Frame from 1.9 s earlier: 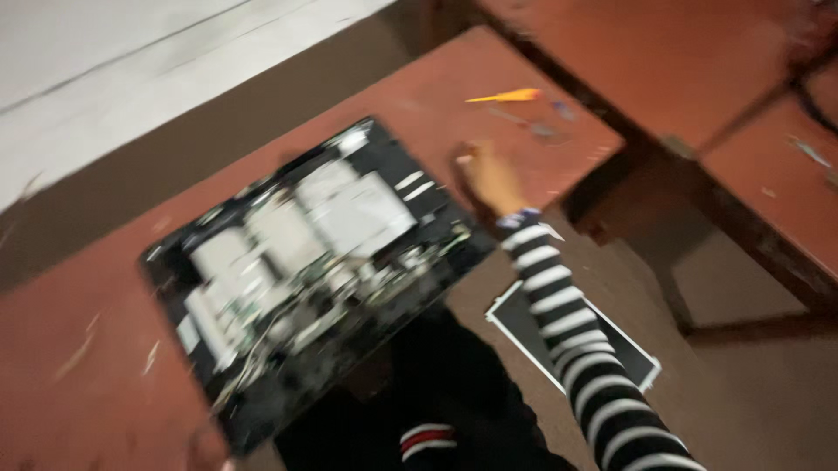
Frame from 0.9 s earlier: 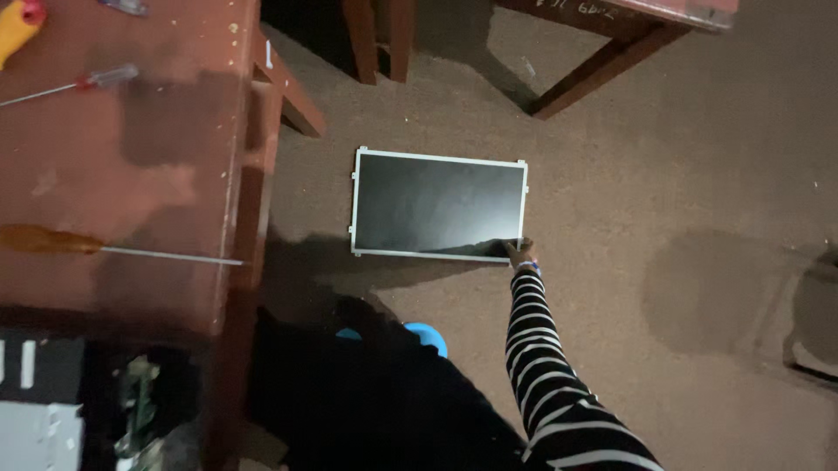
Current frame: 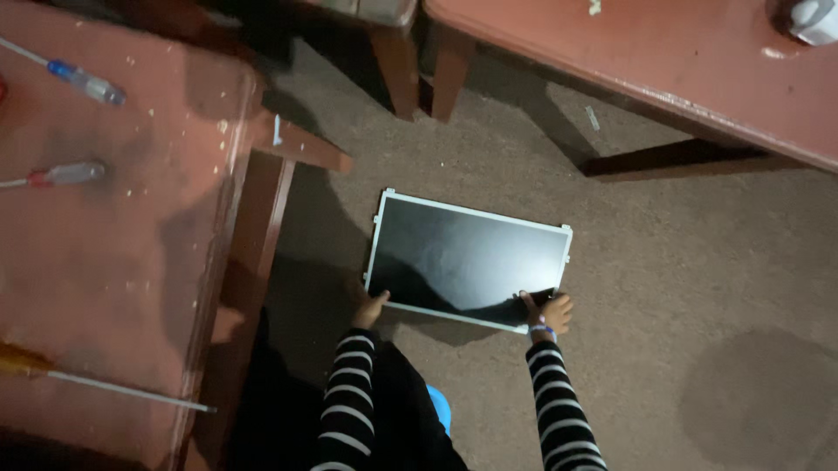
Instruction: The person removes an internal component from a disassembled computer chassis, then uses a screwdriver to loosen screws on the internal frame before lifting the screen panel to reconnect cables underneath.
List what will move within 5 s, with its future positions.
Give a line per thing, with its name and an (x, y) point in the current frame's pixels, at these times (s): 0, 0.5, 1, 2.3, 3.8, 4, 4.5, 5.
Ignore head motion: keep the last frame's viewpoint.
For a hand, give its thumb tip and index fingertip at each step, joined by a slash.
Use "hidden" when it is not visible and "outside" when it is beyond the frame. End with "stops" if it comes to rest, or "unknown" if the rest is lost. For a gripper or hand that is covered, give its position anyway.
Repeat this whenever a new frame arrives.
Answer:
LCD screen panel with metal frame: (467, 262) (498, 313) (567, 336) (186, 235) (181, 198) (183, 197) (158, 203) (182, 194)
left hand: (392, 284)/(366, 278) (422, 322)/(403, 324) (489, 298)/(476, 297) outside outside outside outside (253, 337)/(248, 322)
right hand: (523, 293)/(566, 297) (557, 325)/(587, 327) (648, 403)/(635, 432) (303, 94)/(327, 119) (294, 73)/(290, 64) (296, 73)/(296, 59) (147, 157)/(143, 115) (123, 177)/(157, 139)

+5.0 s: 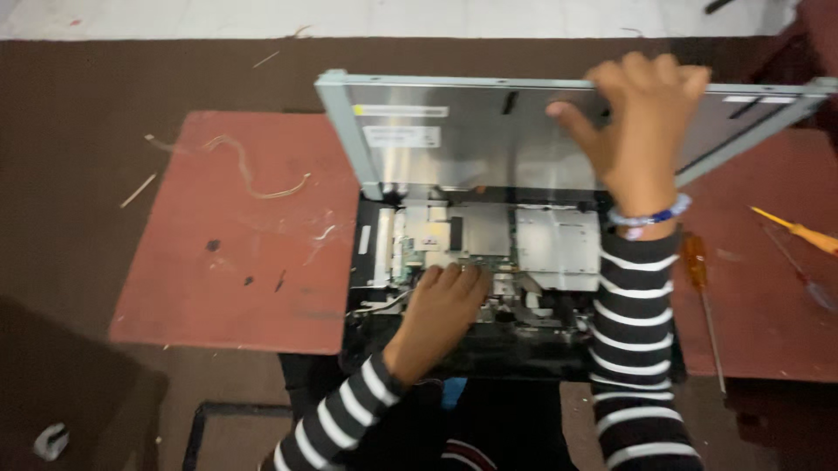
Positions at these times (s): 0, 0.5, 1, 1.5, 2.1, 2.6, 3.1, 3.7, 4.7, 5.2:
LCD screen panel with metal frame: (537, 141) (568, 129) (563, 108) (570, 109) (579, 107) (558, 117) (535, 166) (526, 111) (507, 177) (584, 172)
left hand: (472, 297)/(479, 282) (512, 287)/(516, 275) (519, 287)/(522, 283) (522, 284)/(525, 281) (521, 283)/(530, 281) (513, 277)/(523, 274) (363, 181)/(335, 152) (370, 89)/(363, 112) (388, 152)/(371, 170) (437, 91)/(403, 127)
right hand: (539, 105)/(591, 90) (550, 107)/(585, 91) (540, 91)/(579, 73) (548, 96)/(580, 81) (553, 95)/(584, 80) (547, 111)/(581, 78) (582, 125)/(653, 54) (699, 95)/(716, 90) (633, 160)/(647, 174) (756, 181)/(758, 185)

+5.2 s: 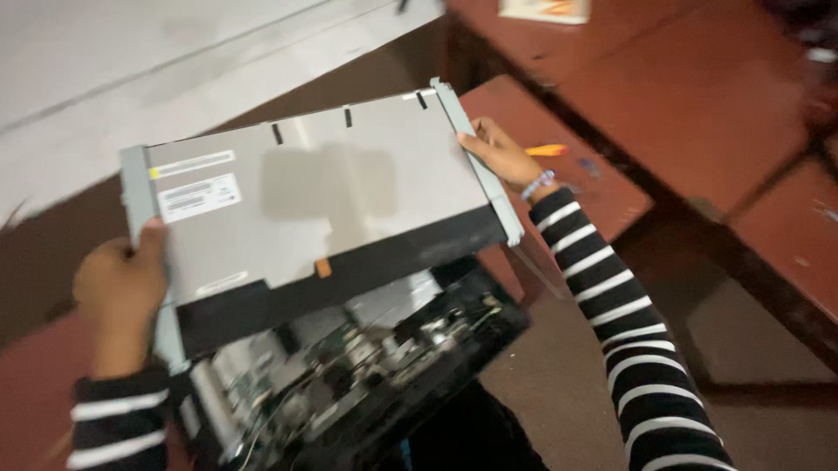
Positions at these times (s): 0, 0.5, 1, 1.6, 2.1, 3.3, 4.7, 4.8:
LCD screen panel with metal frame: (327, 216) (637, 217) (729, 194) (695, 168) (695, 173) hidden hidden hidden
long screwdriver with amber handle: (499, 230) (499, 230) (499, 230) (499, 230) hidden (342, 267) (321, 260) (315, 260)
left hand: (156, 222)/(151, 272) (443, 113)/(441, 97) (185, 319)/(184, 294) (183, 464)/(172, 453) outside/(170, 457) outside/(200, 465) stops
right hand: (459, 138)/(466, 138) (795, 305)/(820, 275) (793, 267)/(814, 262) (730, 245)/(730, 265) (466, 213)/(470, 197) (348, 243)/(352, 203) (337, 241)/(333, 204) (330, 246)/(326, 207)

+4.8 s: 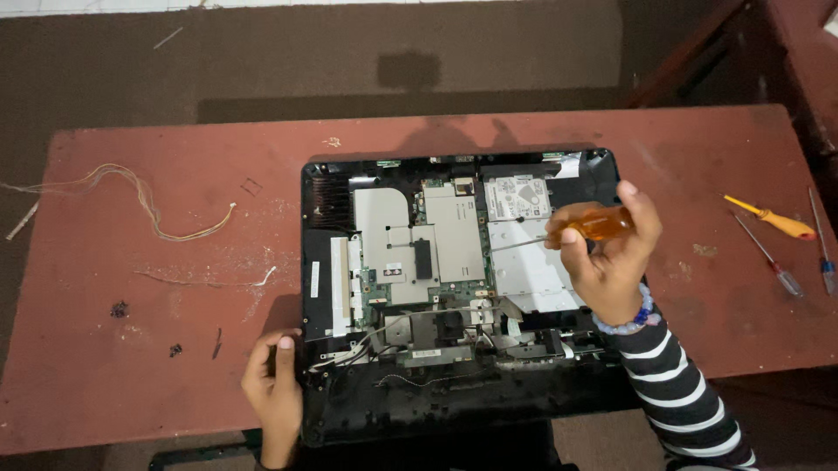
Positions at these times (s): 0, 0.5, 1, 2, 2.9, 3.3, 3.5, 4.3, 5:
long screwdriver with amber handle: (549, 238) (540, 230) (535, 223) (533, 221) (515, 210) (539, 217) (543, 217) (522, 211) (526, 233)
left hand: (285, 339)/(296, 338) (285, 338)/(298, 336) (284, 337)/(298, 337) (285, 338)/(299, 338) (520, 237)/(540, 164) (552, 238)/(558, 209) (545, 241)/(541, 218) (537, 232)/(527, 219) (541, 244)/(538, 225)
right hand: (569, 231)/(616, 194) (560, 214)/(600, 172) (551, 204)/(585, 160) (551, 200)/(589, 146) (527, 229)/(520, 184) (564, 222)/(541, 202) (541, 233)/(557, 185) (529, 226)/(549, 175) (553, 244)/(540, 204)

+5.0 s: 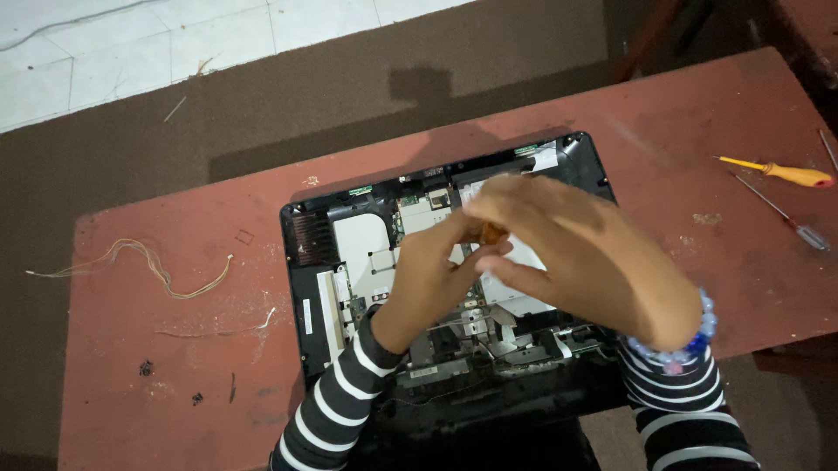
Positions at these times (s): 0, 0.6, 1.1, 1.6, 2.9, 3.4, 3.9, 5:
long screwdriver with amber handle: (488, 238) (489, 251) (490, 262) hidden (503, 220) (488, 226) (443, 190) (349, 131)
left hand: (500, 248)/(494, 230) (495, 251)/(493, 225) (492, 253)/(486, 251) (490, 250)/(483, 232) (483, 256)/(471, 258) (487, 256)/(474, 250) (453, 227)/(456, 221) (392, 189)/(400, 200)
right hand: (498, 250)/(476, 214) (506, 235)/(474, 223) (485, 259)/(479, 220) (492, 245)/(482, 222) (494, 220)/(486, 179) (485, 212)/(480, 178) (522, 148)/(504, 128) (464, 249)/(463, 244)

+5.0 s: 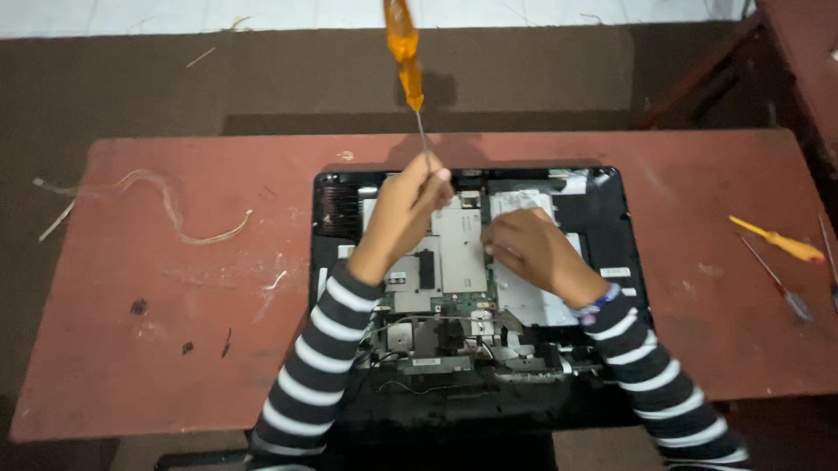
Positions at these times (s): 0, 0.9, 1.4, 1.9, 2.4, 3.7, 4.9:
long screwdriver with amber handle: (418, 113) (542, 373) (543, 358) (549, 350) (550, 340) (550, 341) (486, 369)
left hand: (444, 178)/(447, 190) (477, 334)/(482, 327) (484, 332)/(486, 323) (479, 325)/(484, 323) (481, 327)/(486, 321) (485, 327)/(487, 323) (507, 317)/(486, 244)
right hand: (487, 253)/(487, 248) (490, 312)/(489, 295) (495, 312)/(489, 297) (494, 312)/(488, 254) (495, 313)/(492, 244) (501, 322)/(493, 237) (565, 260)/(574, 215)

